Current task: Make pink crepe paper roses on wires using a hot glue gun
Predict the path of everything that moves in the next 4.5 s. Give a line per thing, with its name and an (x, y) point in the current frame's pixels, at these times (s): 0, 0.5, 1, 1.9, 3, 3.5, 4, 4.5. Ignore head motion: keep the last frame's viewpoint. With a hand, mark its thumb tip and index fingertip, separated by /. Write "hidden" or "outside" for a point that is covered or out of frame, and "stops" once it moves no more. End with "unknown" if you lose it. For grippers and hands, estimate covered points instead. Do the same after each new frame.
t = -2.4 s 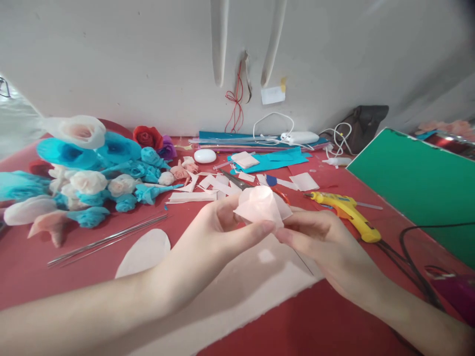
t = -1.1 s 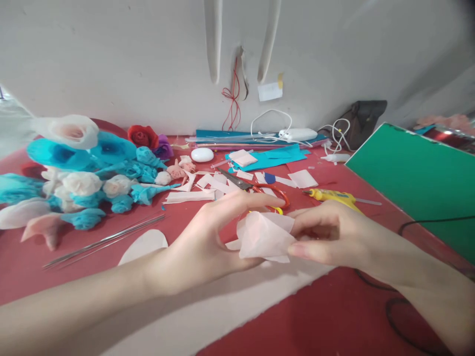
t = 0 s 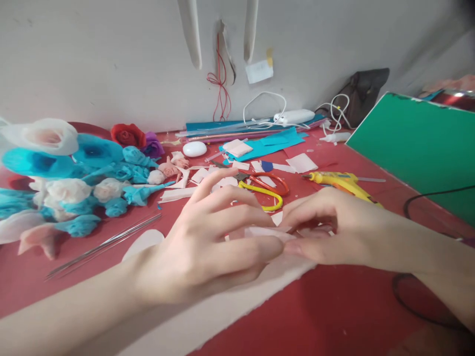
pale pink crepe paper rose on a wire: (267, 236) (269, 254) (267, 244) (266, 242) (266, 250) (266, 247) (266, 248) (267, 235)
left hand: (261, 246)/(275, 251) (268, 247)/(265, 272) (265, 249)/(284, 255) (267, 247)/(275, 259) (268, 251)/(267, 270) (272, 247)/(268, 262) (272, 247)/(263, 265) (261, 237)/(264, 248)
right hand: (283, 251)/(281, 258) (285, 263)/(283, 263) (282, 259)/(284, 259) (282, 253)/(285, 261) (284, 257)/(270, 247) (284, 252)/(278, 253) (287, 255)/(283, 255) (277, 222)/(272, 220)

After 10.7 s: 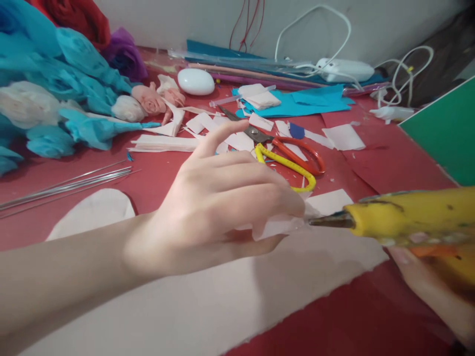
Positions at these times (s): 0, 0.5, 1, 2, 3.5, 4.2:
pale pink crepe paper rose on a wire: (278, 226) (278, 211) (278, 204) (272, 214) (288, 228) (281, 217)
yellow hot glue gun: hidden (431, 172) (424, 186) stops
left hand: (288, 213)/(298, 219) (289, 216)/(284, 216) (296, 211)/(283, 205) (286, 204)/(287, 214) (290, 245)/(327, 220) (285, 255)/(316, 200)

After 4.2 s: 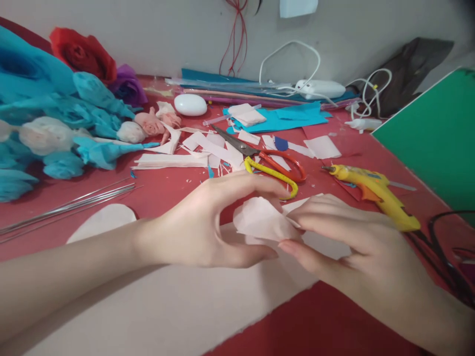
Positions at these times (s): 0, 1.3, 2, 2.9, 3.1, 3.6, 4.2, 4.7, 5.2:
pale pink crepe paper rose on a wire: (265, 221) (261, 227) (262, 223) (263, 223) (265, 222) (268, 217) (287, 198) (294, 182) (294, 191)
left hand: (269, 252)/(290, 205) (268, 255)/(284, 240) (277, 243)/(282, 221) (285, 247)/(279, 222) (286, 235)/(284, 224) (262, 187)/(273, 202) (284, 233)/(260, 226) (288, 218)/(276, 202) (298, 224)/(303, 225)
right hand: (283, 239)/(283, 237) (278, 265)/(288, 265) (289, 235)/(292, 243) (291, 234)/(291, 240) (292, 236)/(291, 241) (296, 227)/(293, 234) (304, 209)/(318, 228) (325, 206)/(326, 210) (329, 219)/(324, 228)

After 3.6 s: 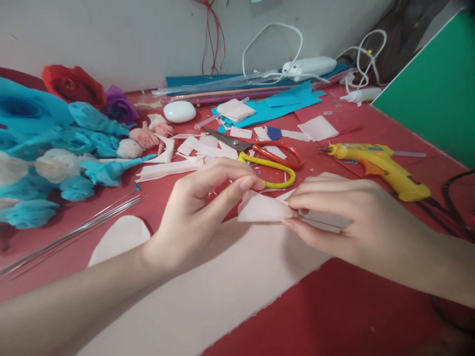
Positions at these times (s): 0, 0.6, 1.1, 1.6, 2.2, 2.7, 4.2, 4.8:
pale pink crepe paper rose on a wire: (263, 208) (279, 187) (283, 170) (282, 179) (283, 186) (290, 176) (291, 156) (292, 149)
left hand: (252, 180)/(265, 192) (277, 220)/(254, 217) (280, 206)/(269, 192) (287, 209)/(293, 210) (288, 210)/(291, 214) (279, 209)/(289, 210) (281, 220)/(291, 229) (278, 202)/(274, 222)
right hand: (293, 213)/(292, 220) (297, 195)/(315, 211) (315, 188)/(316, 192) (319, 201)/(316, 210) (299, 222)/(306, 210) (314, 198)/(327, 210) (308, 184)/(321, 202) (307, 169)/(323, 194)

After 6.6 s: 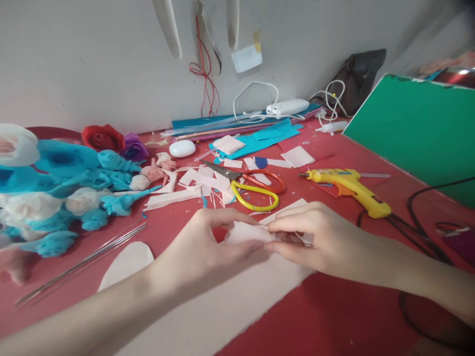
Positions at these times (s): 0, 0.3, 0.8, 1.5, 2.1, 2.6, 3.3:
pale pink crepe paper rose on a wire: (248, 233) (249, 233) (252, 232) (252, 232) (251, 232) (251, 232) (244, 220)
left hand: (267, 240)/(268, 238) (271, 241)/(266, 237) (270, 241)/(263, 225) (264, 237)/(268, 234) (266, 234)/(272, 231) (262, 234)/(268, 234) (256, 220)/(257, 218)
right hand: (267, 243)/(283, 250) (268, 241)/(279, 247) (272, 242)/(298, 250) (274, 239)/(277, 240) (272, 243)/(276, 240) (272, 245)/(274, 236) (346, 186)/(347, 183)

